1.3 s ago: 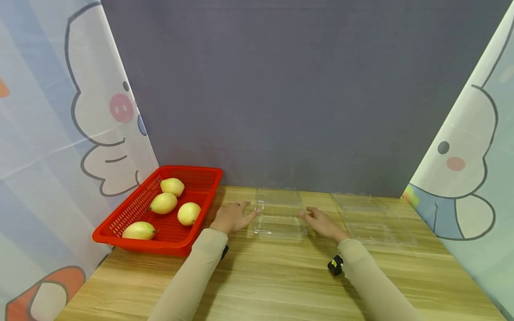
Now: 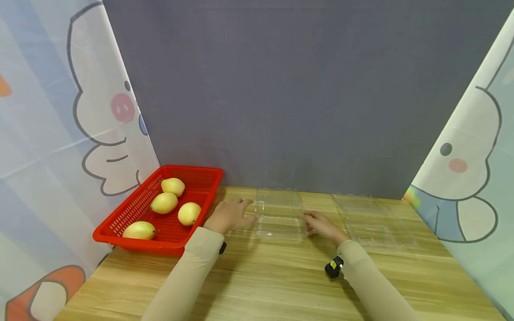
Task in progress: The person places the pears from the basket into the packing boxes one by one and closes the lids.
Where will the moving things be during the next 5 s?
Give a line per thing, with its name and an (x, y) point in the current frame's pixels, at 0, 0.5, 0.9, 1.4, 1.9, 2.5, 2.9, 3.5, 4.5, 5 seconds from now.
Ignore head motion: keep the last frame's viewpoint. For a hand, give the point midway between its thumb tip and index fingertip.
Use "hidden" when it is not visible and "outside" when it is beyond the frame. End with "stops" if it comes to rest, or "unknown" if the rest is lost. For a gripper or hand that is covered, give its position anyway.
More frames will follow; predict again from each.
left hand: (255, 212) (245, 208) (229, 204) (209, 200) (196, 202) (190, 205) (191, 212) (192, 218) (189, 219) (189, 221)

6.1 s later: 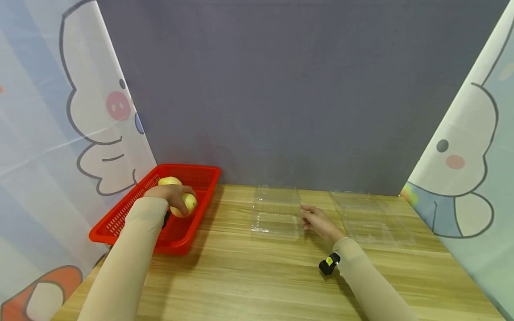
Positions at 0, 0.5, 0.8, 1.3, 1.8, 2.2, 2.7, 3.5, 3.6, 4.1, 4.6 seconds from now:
yellow pear: (185, 204) (189, 195) (195, 193) (209, 192) (225, 195) (238, 198) (252, 202) (272, 210) (274, 211) (281, 213) (287, 217)
left hand: (185, 212) (189, 202) (194, 199) (208, 198) (223, 201) (237, 205) (253, 209) (275, 216) (277, 216) (283, 218) (289, 222)

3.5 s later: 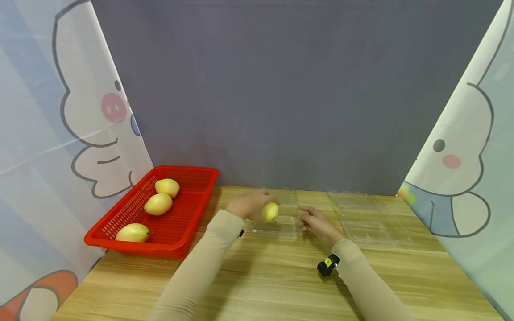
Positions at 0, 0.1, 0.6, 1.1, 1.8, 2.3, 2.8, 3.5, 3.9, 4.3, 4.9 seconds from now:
yellow pear: (270, 211) (272, 212) (279, 214) (285, 218) stops
left hand: (273, 217) (275, 217) (281, 219) (287, 223) (293, 225) (292, 226) (292, 226) (288, 223) (282, 217) (270, 211) (231, 205)

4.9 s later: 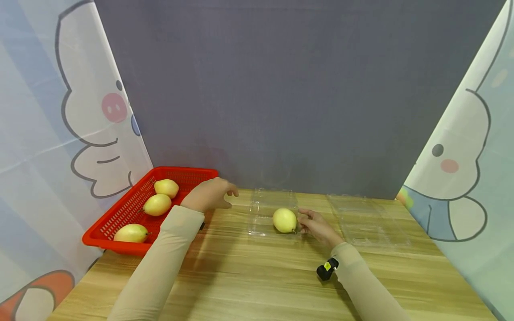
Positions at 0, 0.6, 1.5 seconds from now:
left hand: (231, 207) (198, 212) (157, 218)

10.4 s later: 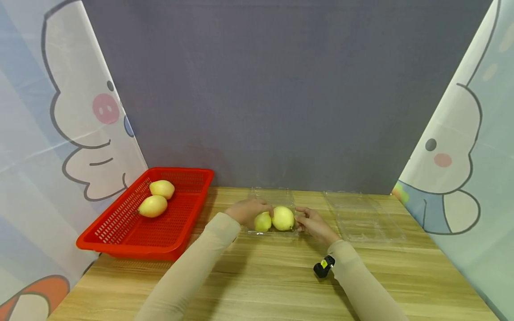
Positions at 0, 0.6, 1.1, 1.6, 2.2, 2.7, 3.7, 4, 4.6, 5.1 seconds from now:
clear plastic clamshell box: (271, 214) (271, 214) (271, 214) (271, 214) (271, 214) (271, 214) (271, 211) (271, 211) (271, 204) (271, 203)
left hand: (266, 228) (264, 224) (265, 213) (255, 198) (246, 196) (246, 198) (248, 196) (247, 196) (248, 193) (248, 190)

